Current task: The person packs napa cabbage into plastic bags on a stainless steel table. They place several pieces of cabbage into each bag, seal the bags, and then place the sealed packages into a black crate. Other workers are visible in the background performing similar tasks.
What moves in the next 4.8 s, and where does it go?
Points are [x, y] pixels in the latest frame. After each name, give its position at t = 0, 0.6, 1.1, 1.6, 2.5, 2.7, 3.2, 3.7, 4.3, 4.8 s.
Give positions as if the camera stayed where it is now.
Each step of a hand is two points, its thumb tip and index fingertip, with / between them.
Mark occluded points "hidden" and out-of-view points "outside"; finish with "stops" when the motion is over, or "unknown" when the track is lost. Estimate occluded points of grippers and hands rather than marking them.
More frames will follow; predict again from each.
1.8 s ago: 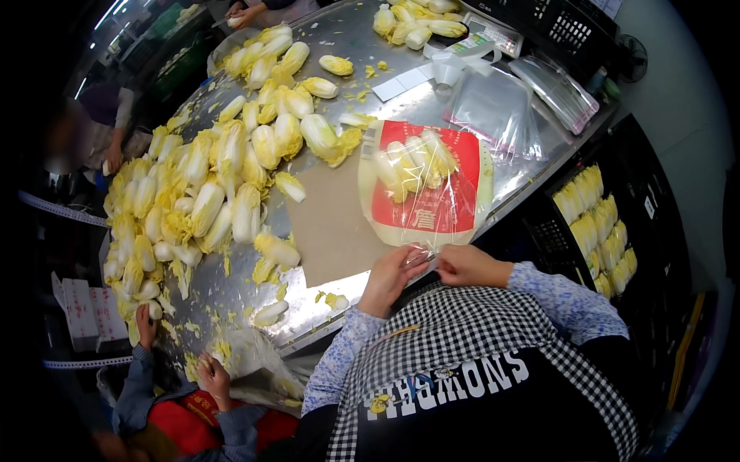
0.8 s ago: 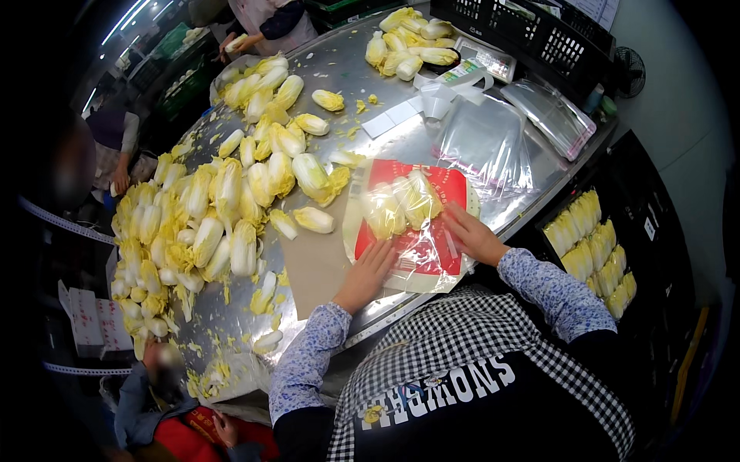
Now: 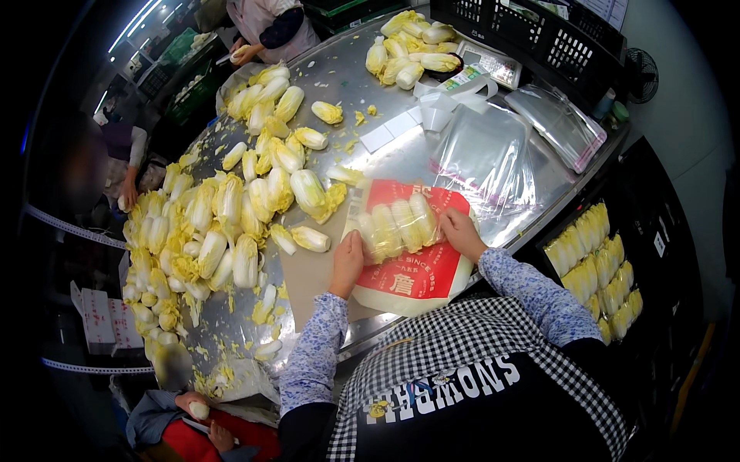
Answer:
clear bag packed with cabbages: [399, 228] [395, 222] [402, 226] [402, 227] [607, 313] [588, 323] [590, 319] hidden hidden hidden
red and cream printed sheet: [409, 256] [409, 256] [409, 256] [409, 256] [409, 256] [409, 256] [409, 256] [415, 238] [371, 253] [371, 253]
left hand: [355, 232]/[365, 247] [360, 231]/[349, 216] [404, 253]/[405, 216] [395, 250]/[390, 216] [591, 275]/[595, 243] [581, 252]/[581, 246] [456, 227]/[452, 217] [366, 273]/[333, 262] [322, 244]/[325, 228] [260, 205]/[276, 198]
right hand: [440, 219]/[441, 224] [429, 216]/[432, 218] [412, 216]/[409, 204] [406, 202]/[404, 199] [630, 301]/[616, 299] [609, 311]/[602, 322] [603, 315]/[603, 324] [469, 269]/[446, 256] [343, 237]/[348, 230] [321, 158]/[341, 151]

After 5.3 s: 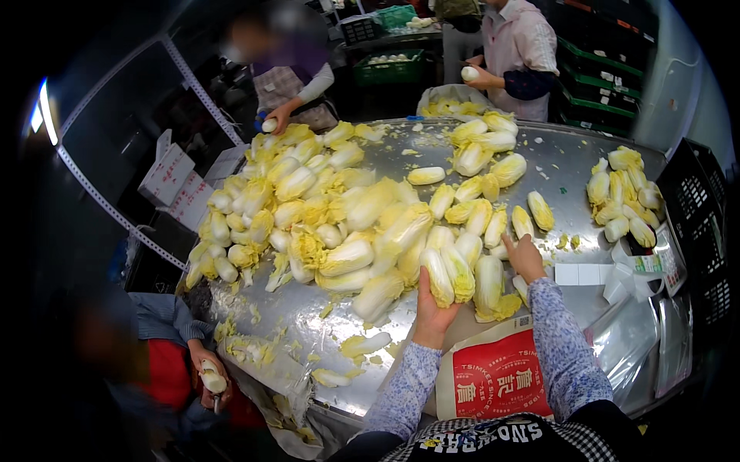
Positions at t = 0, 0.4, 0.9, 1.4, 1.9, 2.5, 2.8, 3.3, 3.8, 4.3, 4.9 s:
pair of napa cabbages: [447, 275] [406, 313] [510, 359] [469, 361] [470, 364] [462, 372] [533, 353] [530, 358] stops
small napa cabbage: hidden [515, 239] [560, 361] [514, 392] [511, 386] [516, 382] [513, 387] [514, 390] [513, 392] [521, 384] [523, 383]
left hand: [423, 267]/[443, 256] [378, 311]/[404, 293] [510, 352]/[513, 339] [473, 358]/[467, 338] [471, 362]/[465, 345] [456, 370]/[456, 354] [540, 363]/[536, 339] [530, 376]/[534, 348] [524, 379]/[535, 358] [515, 399]/[540, 363] [516, 388]/[537, 361]
right hand: [504, 238]/[521, 242] [510, 236]/[517, 236] [568, 374]/[565, 349] [523, 402]/[522, 383] [519, 398]/[520, 380] [522, 395]/[525, 376] [520, 398]/[523, 382] [520, 398]/[524, 382] [517, 401]/[525, 385] [520, 392]/[533, 379] [534, 401]/[530, 392]

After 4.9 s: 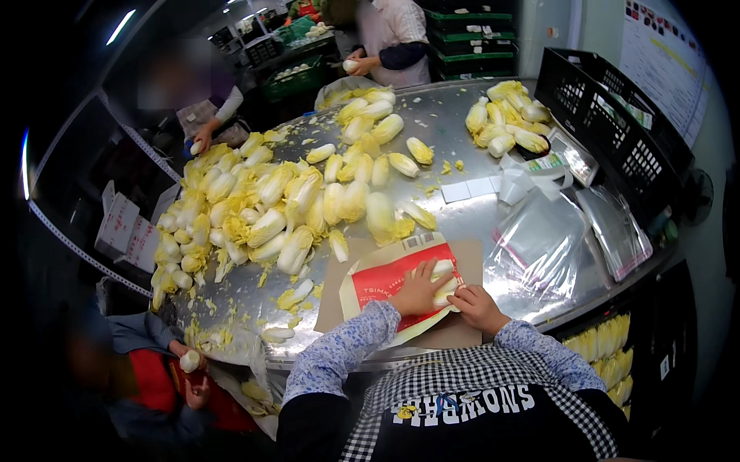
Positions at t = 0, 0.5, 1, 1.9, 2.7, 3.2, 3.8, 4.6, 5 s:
red and cream printed sheet: [397, 289] [399, 286] [395, 305] [394, 324] [402, 321] [430, 305] [432, 304] [371, 322] [362, 327]
pair of napa cabbages: [443, 274] [429, 271] hidden hidden hidden [435, 292] [435, 292] hidden hidden
clear plastic bag: hidden hidden hidden hidden hidden [544, 237] [540, 231] [541, 237] [503, 249]
left hand: [444, 306]/[453, 274] [431, 283]/[437, 246] [443, 268]/[441, 264] [448, 286]/[443, 275] [452, 318]/[446, 290] [439, 319]/[439, 300] [440, 322]/[442, 297] [363, 308]/[382, 298] [352, 315]/[381, 308]
right hand: [462, 309]/[451, 298] [445, 287]/[437, 271] [449, 287]/[443, 273] [447, 285]/[443, 263] [451, 286]/[442, 281] [524, 256]/[527, 252] [517, 249]/[520, 248] [515, 255]/[515, 253] [459, 273]/[455, 271]

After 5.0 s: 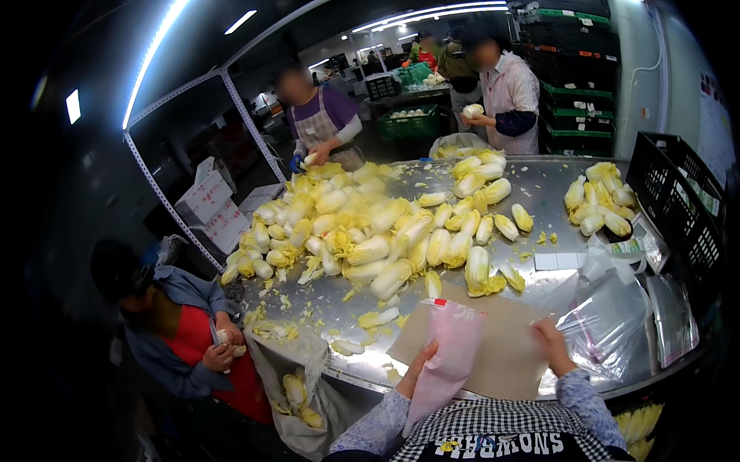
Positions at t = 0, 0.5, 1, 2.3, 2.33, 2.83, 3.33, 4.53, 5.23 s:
red and cream printed sheet: [447, 356] [474, 365] [447, 357] [479, 346] [477, 344] [471, 357] [473, 359] [484, 324] [533, 318]
clear plastic bag: [578, 318] [529, 333] [510, 342] [527, 308] [527, 304] [531, 308] [519, 306] [498, 317] [525, 329]
left hand: [437, 345]/[463, 347] [469, 354]/[484, 354] [432, 335]/[461, 330] [489, 356]/[496, 332] [490, 355]/[495, 331] [505, 361]/[510, 334] [514, 350]/[509, 329] [507, 313]/[515, 306] [536, 291]/[537, 288]
right hand: [536, 333]/[532, 331] [503, 355]/[504, 342] [505, 358]/[515, 347] [524, 341]/[521, 333] [524, 340]/[522, 333] [511, 325]/[507, 319] [500, 316]/[498, 312] [492, 372]/[490, 349] [531, 341]/[533, 326]

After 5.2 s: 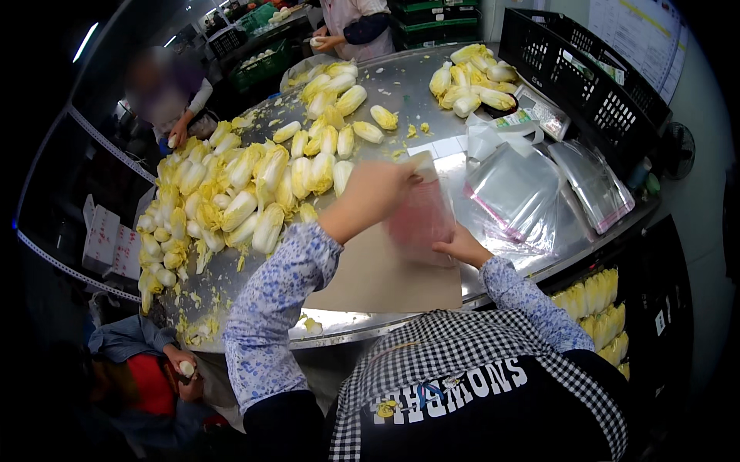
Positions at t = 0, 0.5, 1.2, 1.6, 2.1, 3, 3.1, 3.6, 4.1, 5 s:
red and cream printed sheet: [419, 219] [327, 117] [412, 238] [406, 224] stops
pair of napa cabbages: hidden [412, 236] [459, 207] [429, 225] [430, 229] [430, 229] [430, 229] [430, 229] [430, 229] [427, 221]
small napa cabbage: hidden [439, 246] [486, 219] [446, 246] stops
small napa cabbage: [345, 142] [345, 142] [345, 142] [346, 132] [329, 119] [375, 263] [381, 263] [412, 260] [405, 236] [407, 228]
clear plastic bag: [421, 231] [416, 237] [449, 185] [397, 205] [407, 234] [401, 243] [406, 244] [420, 245] [413, 235] [410, 228]
left hand: [406, 190]/[407, 186] [244, 106]/[254, 92] [348, 249]/[370, 245] [348, 151]/[355, 151] [336, 125]/[334, 120] [379, 280]/[372, 262] [394, 274]/[390, 258] [408, 268]/[403, 245] [404, 251]/[397, 232] [412, 249]/[405, 231]
right hand: [433, 241]/[430, 224] [432, 227]/[428, 222] [483, 185]/[480, 189] [412, 269]/[416, 247] [398, 289]/[399, 273] [390, 266]/[385, 256] [388, 270]/[382, 261] [451, 211]/[457, 209] [440, 224]/[451, 228] [445, 223]/[446, 217]

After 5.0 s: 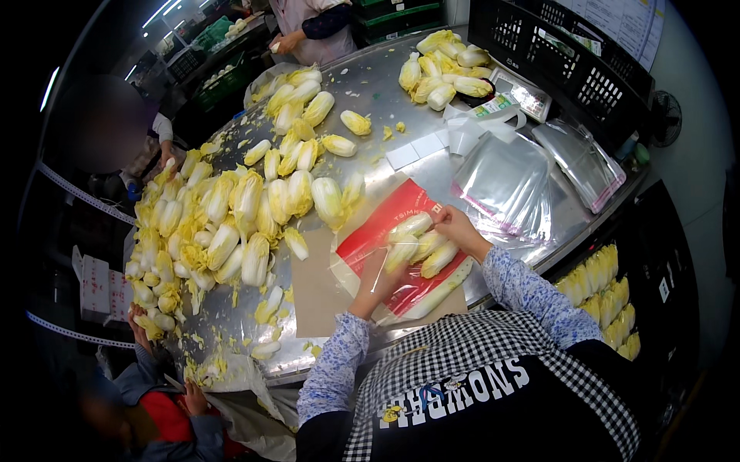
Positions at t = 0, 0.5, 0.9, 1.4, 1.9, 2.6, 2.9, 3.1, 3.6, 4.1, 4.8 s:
pair of napa cabbages: [419, 236] [414, 225] [410, 219] [407, 214] [409, 208] [408, 219] [408, 219] [408, 219] [397, 226] [343, 251] [372, 259]
small napa cabbage: [439, 259] [439, 259] [439, 259] [439, 259] [426, 246] [426, 256] [426, 256] [426, 256] [425, 261] [380, 246] [405, 251]
small napa cabbage: [400, 253] [399, 234] [409, 222] [408, 216] [409, 206] [409, 226] [409, 226] [409, 226] [397, 236] [341, 259] [371, 266]
clear plastic bag: [402, 252] [400, 241] [400, 236] [394, 232] [397, 225] [396, 240] [396, 240] [405, 244] [398, 242] [380, 253] [403, 267]
left hand: [407, 263]/[395, 244] [400, 251]/[391, 225] [407, 243]/[402, 215] [411, 234]/[406, 216] [405, 235]/[389, 211] [301, 262]/[301, 257] [286, 246]/[272, 231] [377, 203]/[367, 193] [374, 214]/[376, 221] [339, 235]/[341, 237] [387, 300]/[397, 308]
right hand: [436, 227]/[436, 221] [428, 225]/[426, 206] [427, 221]/[428, 199] [422, 225]/[426, 196] [424, 228]/[433, 196] [411, 243]/[412, 211] [394, 295]/[384, 280] [398, 303]/[395, 293] [427, 250]/[420, 260] [435, 205]/[431, 211] [466, 254]/[469, 255]

